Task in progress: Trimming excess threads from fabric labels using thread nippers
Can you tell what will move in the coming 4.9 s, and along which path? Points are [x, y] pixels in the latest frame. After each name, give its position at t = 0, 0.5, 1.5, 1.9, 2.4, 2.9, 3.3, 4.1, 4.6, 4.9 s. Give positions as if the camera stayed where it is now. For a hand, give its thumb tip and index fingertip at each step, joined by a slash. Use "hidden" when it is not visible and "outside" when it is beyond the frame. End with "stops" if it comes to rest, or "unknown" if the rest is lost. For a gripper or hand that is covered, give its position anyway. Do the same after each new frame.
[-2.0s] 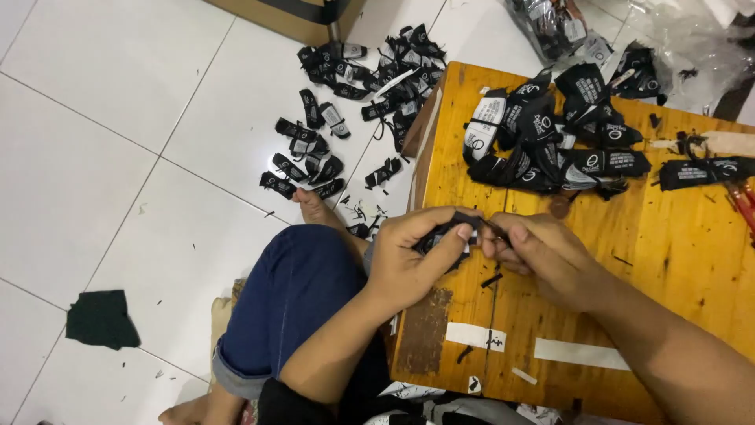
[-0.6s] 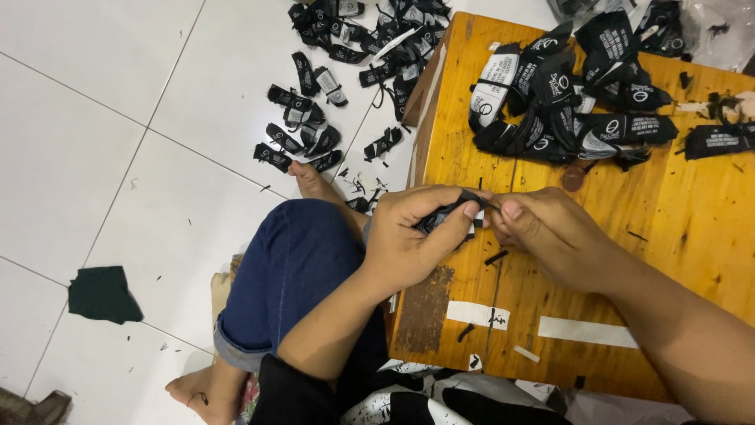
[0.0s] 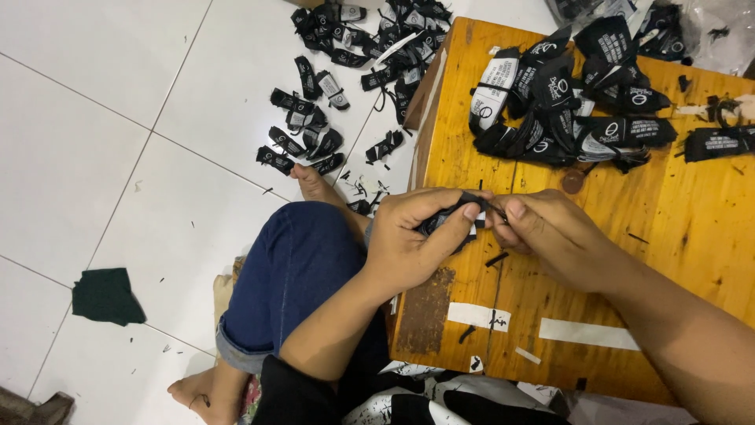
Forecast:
left hand: [479, 209]/[491, 197] [477, 205]/[486, 196] [480, 211]/[491, 202] [482, 212]/[494, 206] [482, 216]/[489, 213] [486, 221]/[492, 218] [485, 221]/[492, 219] [484, 222]/[493, 218] [484, 214]/[495, 207] [479, 209]/[489, 206]

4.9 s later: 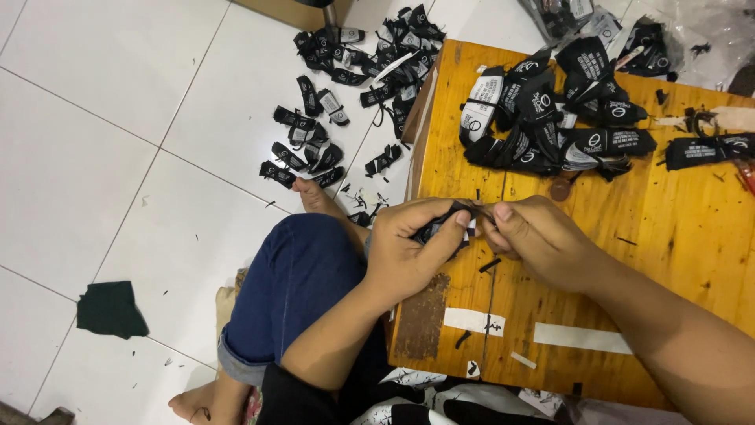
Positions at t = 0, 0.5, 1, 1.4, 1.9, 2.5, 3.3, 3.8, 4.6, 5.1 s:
bundle of black fabric labels: [439, 222] [439, 222] [455, 227] [462, 215] [458, 212] [456, 224] [441, 220] stops
thread nippers with dark blades: [490, 216] [484, 216] [540, 205] [557, 246] [554, 228] [549, 234] [494, 208] stops
left hand: [469, 214]/[477, 212] [467, 212]/[473, 211] [455, 210]/[479, 195] [481, 226]/[465, 167] [474, 217]/[477, 205] [485, 227]/[483, 209] [461, 212]/[465, 203] [466, 213]/[471, 200] stops
right hand: [497, 198]/[509, 255] [491, 198]/[505, 256] [488, 232]/[496, 204] [487, 226]/[488, 220] [490, 225]/[497, 211] [499, 218]/[496, 210] [509, 196]/[480, 237] [508, 192]/[498, 245] [506, 192]/[503, 247] [509, 193]/[508, 249]

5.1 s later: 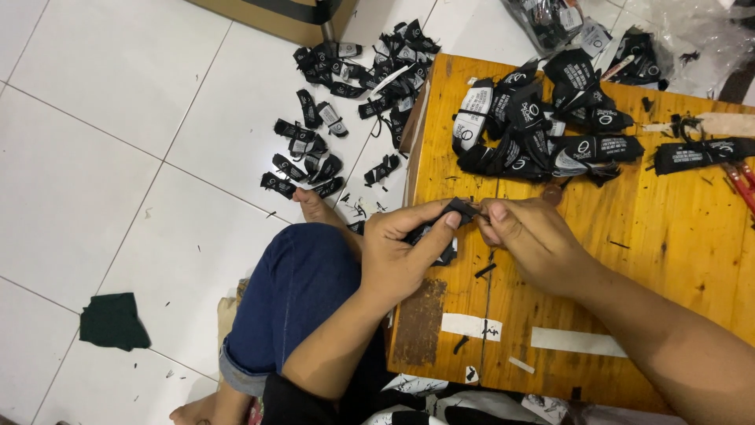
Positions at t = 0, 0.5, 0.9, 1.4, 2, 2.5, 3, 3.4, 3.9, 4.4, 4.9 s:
bundle of black fabric labels: [435, 228] [441, 231] [441, 232] [436, 220] [446, 208] [449, 210] [447, 227] [447, 226] [440, 223] [435, 222] [430, 224]
thread nippers with dark blades: [484, 215] [485, 214] [484, 213] [513, 203] [531, 233] [529, 205] [542, 206] [542, 199] [540, 186] [481, 204] [476, 211]
left hand: [458, 216]/[461, 201] [463, 225]/[466, 204] [463, 227]/[467, 208] [457, 212]/[462, 196] [458, 219]/[427, 153] [463, 220]/[450, 165] [466, 226]/[469, 212] [463, 220]/[462, 205] [453, 214]/[451, 203] [450, 209]/[440, 206] [450, 211]/[438, 194]
right hand: [499, 197]/[499, 251] [499, 194]/[495, 251] [495, 192]/[497, 250] [530, 188]/[503, 230] [467, 227]/[460, 219] [475, 219]/[482, 200] [473, 212]/[477, 206] [482, 195]/[482, 192] [507, 184]/[498, 200] [496, 196]/[474, 231] [485, 196]/[489, 246]

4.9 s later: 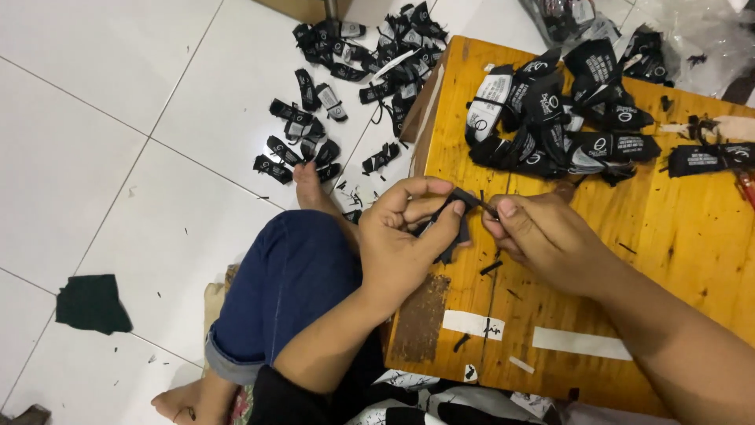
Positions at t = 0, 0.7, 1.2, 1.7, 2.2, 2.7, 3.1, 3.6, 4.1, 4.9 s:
bundle of black fabric labels: [444, 223] [444, 222] [447, 222] [447, 222] [452, 224] [452, 224] [452, 224] [454, 226] [447, 221] [470, 220]
thread nippers with dark blades: [491, 210] [489, 210] [488, 209] [488, 207] [491, 211] [491, 212] [492, 211] [491, 212] [490, 209] [515, 200]
left hand: [466, 210]/[454, 190] [465, 210]/[458, 191] [462, 210]/[459, 195] [464, 211]/[461, 196] [469, 215]/[464, 198] [471, 217]/[464, 197] [471, 215]/[467, 197] [472, 217]/[467, 199] [465, 209]/[460, 193] [410, 240]/[463, 157]
right hand: [502, 195]/[502, 248] [497, 195]/[505, 247] [498, 195]/[510, 250] [496, 198]/[509, 250] [497, 194]/[513, 252] [495, 193]/[514, 253] [497, 194]/[516, 253] [497, 193]/[514, 252] [498, 191]/[517, 251] [455, 264]/[482, 193]

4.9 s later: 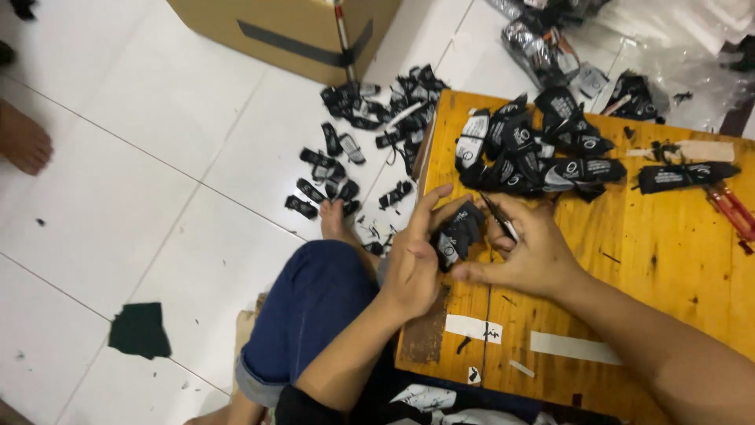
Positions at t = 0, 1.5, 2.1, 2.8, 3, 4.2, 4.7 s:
bundle of black fabric labels: [457, 234] [466, 235] [459, 231] [471, 198] [467, 192] [478, 225] [478, 221]
thread nippers with dark blades: [501, 221] [517, 218] [525, 214] [553, 175] [557, 177] [541, 196] [536, 200]
left hand: [407, 247]/[451, 186] [461, 236]/[462, 224] [433, 222]/[419, 171] [476, 206]/[475, 188] [470, 200]/[463, 181] [476, 204]/[467, 176] [460, 189]/[464, 181]
right hand: [455, 279]/[473, 216] [475, 236]/[479, 220] [478, 233]/[486, 217] [526, 169]/[515, 183] [558, 161]/[528, 204] [503, 194]/[500, 173] [481, 206]/[490, 193]

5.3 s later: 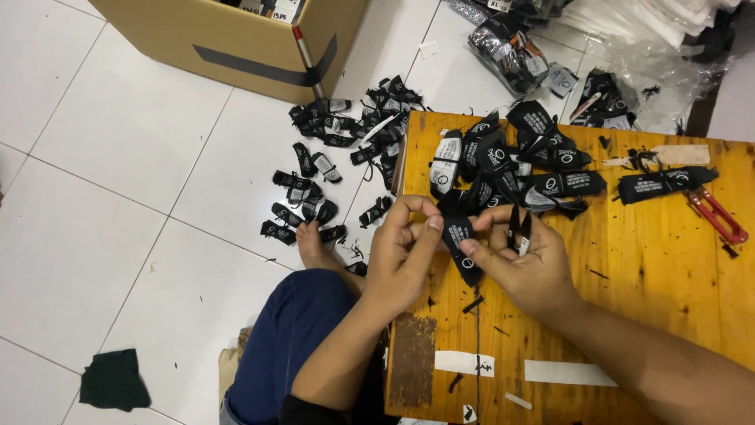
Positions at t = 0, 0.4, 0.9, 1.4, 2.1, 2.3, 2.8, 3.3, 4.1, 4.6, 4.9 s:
bundle of black fabric labels: [462, 246] [469, 255] [464, 244] [457, 258] [458, 270] [454, 282] [427, 293] [418, 293] [424, 298] stops
thread nippers with dark blades: [519, 233] [526, 234] [531, 237] [529, 252] [526, 242] [520, 247] [516, 233] [477, 257] [465, 268] stops
left hand: [437, 219]/[445, 212] [440, 226]/[445, 234] [451, 229]/[448, 200] [452, 228]/[460, 208] [470, 256]/[457, 254] [471, 268]/[458, 272] [445, 272]/[448, 280] [435, 266]/[436, 261] [439, 272]/[439, 273] [441, 274]/[442, 278] [443, 274]/[442, 279]
right hand: [463, 246]/[474, 226] [466, 239]/[474, 227] [468, 240]/[472, 229] [476, 240]/[480, 237] [477, 243]/[475, 228] [460, 256]/[465, 242] [467, 238]/[469, 243] [489, 239]/[460, 274] [465, 249]/[486, 298] stops

